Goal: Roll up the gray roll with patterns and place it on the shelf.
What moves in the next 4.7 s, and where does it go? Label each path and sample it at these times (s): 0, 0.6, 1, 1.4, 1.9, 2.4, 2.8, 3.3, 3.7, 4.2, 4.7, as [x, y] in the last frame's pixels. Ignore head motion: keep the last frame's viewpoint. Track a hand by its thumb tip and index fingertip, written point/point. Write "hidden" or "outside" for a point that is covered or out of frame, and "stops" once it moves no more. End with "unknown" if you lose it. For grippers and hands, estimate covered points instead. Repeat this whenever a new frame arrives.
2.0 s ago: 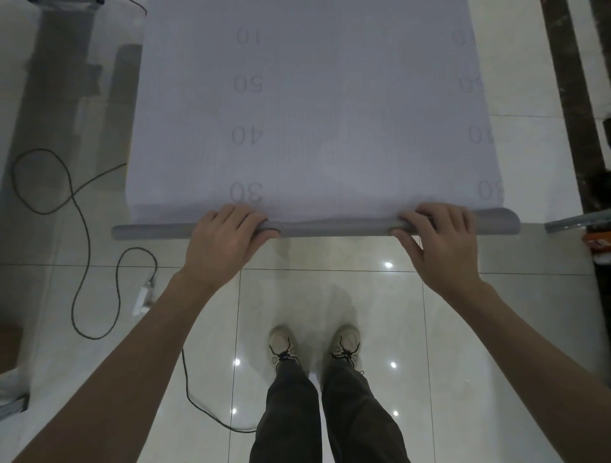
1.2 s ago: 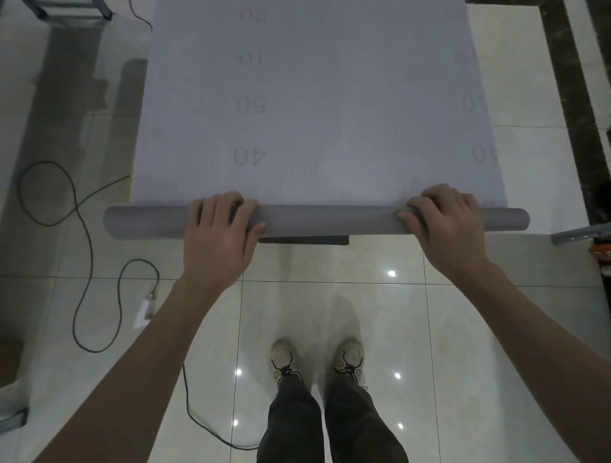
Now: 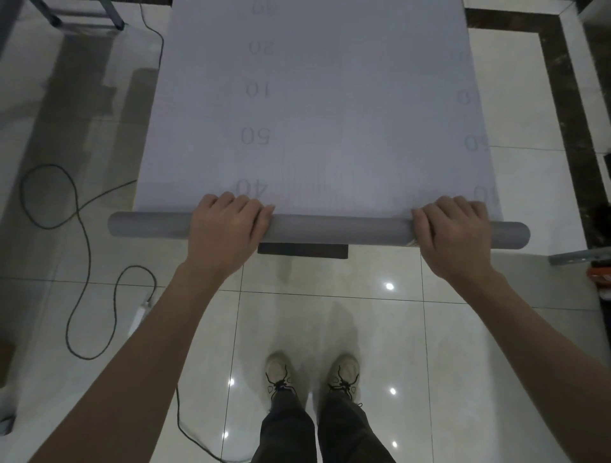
left hand: [263, 199]/[249, 215] [262, 207]/[250, 201] [258, 204]/[250, 217] [261, 202]/[250, 216] [260, 206]/[251, 206] [262, 202]/[249, 205] [258, 197]/[248, 208] [259, 201]/[251, 199] [260, 205]/[249, 201] [255, 193]/[249, 212] [259, 203]/[248, 207]
right hand: [424, 203]/[430, 221] [407, 195]/[418, 211] [411, 206]/[424, 216] [415, 203]/[427, 216] [418, 196]/[427, 213] [419, 196]/[428, 210] [415, 196]/[424, 209] [412, 195]/[422, 212] [407, 190]/[419, 211] [409, 206]/[420, 213] [401, 191]/[418, 217]

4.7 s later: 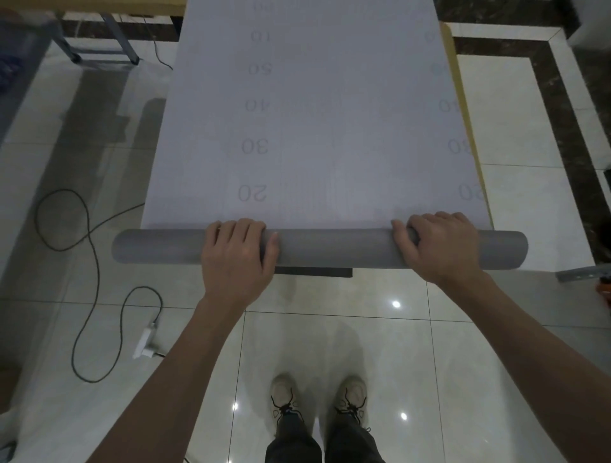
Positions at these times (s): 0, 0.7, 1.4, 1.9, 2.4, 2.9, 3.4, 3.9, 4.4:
left hand: [265, 227]/[255, 231] [264, 218]/[257, 222] [263, 221]/[257, 222] [260, 220]/[254, 229] [258, 221]/[253, 228] [259, 213]/[252, 226] [261, 225]/[255, 223] [257, 218]/[253, 224] [264, 220]/[258, 219]
right hand: [400, 214]/[417, 239] [396, 211]/[407, 224] [387, 211]/[405, 230] [378, 215]/[403, 237] [386, 211]/[401, 225] [383, 217]/[397, 228] [386, 207]/[401, 231] [383, 219]/[397, 226] [383, 214]/[401, 232]

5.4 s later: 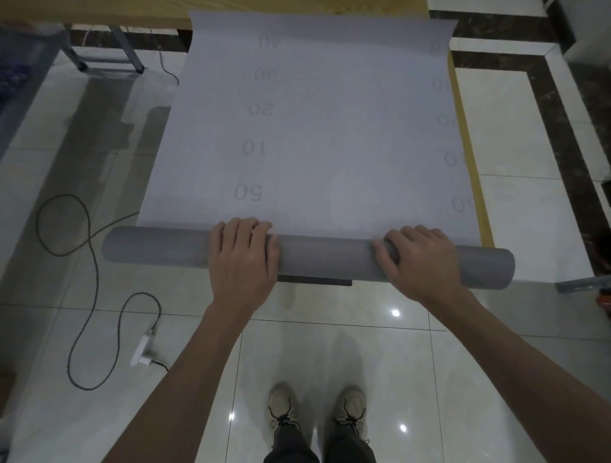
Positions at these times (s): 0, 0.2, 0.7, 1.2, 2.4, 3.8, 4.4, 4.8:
left hand: [265, 231]/[259, 232] [265, 226]/[259, 234] [265, 230]/[257, 228] [261, 230]/[253, 231] [257, 226]/[253, 237] [258, 219]/[254, 233] [263, 223]/[258, 227] [271, 221]/[264, 228]
right hand: [379, 235]/[395, 247] [383, 232]/[397, 239] [393, 223]/[406, 245] [386, 224]/[401, 242] [385, 229]/[400, 243] [386, 208]/[402, 230] [383, 223]/[398, 240] [383, 223]/[399, 237]

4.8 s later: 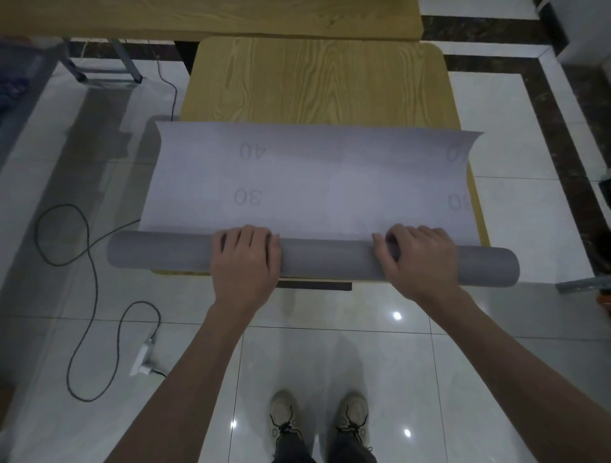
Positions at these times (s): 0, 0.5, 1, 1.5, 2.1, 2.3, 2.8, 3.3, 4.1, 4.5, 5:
gray patterned roll: [313, 258] [317, 258] [312, 259] [318, 254] [314, 251] [315, 248] [314, 252] [309, 251] [308, 259] [310, 261] [328, 183]
left hand: [268, 231]/[261, 237] [274, 223]/[267, 239] [278, 236]/[269, 239] [278, 226]/[268, 237] [278, 222]/[268, 241] [279, 228]/[266, 234] [282, 222]/[274, 241] [286, 229]/[273, 239] [286, 246]/[255, 249] [283, 243]/[254, 251] [293, 153]/[249, 168]
right hand: [380, 230]/[396, 243] [378, 233]/[394, 246] [381, 230]/[394, 246] [386, 233]/[396, 242] [381, 229]/[393, 235] [382, 221]/[391, 235] [383, 229]/[393, 236] [372, 258]/[396, 231] [391, 245]/[414, 243] [391, 244]/[415, 241] [450, 161]/[476, 160]

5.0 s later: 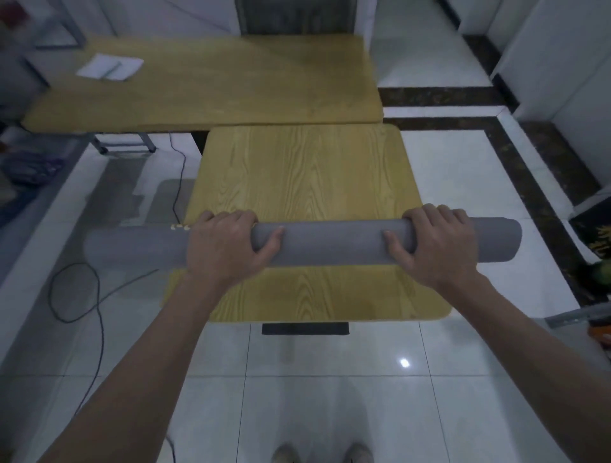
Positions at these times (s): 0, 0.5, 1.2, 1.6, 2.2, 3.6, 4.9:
gray patterned roll: [305, 243] outside hidden hidden hidden hidden hidden
left hand: [277, 225]/[247, 235] outside unknown
right hand: [390, 224]/[412, 222] outside unknown

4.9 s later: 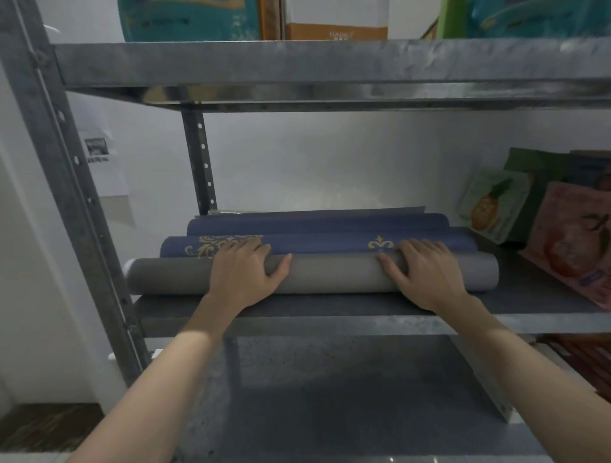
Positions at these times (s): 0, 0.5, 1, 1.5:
left hand: [283, 253]/[261, 253] [276, 245]/[260, 251] stops
right hand: [386, 250]/[405, 257] [380, 248]/[394, 249] [381, 245]/[393, 247] [384, 242]/[397, 244]

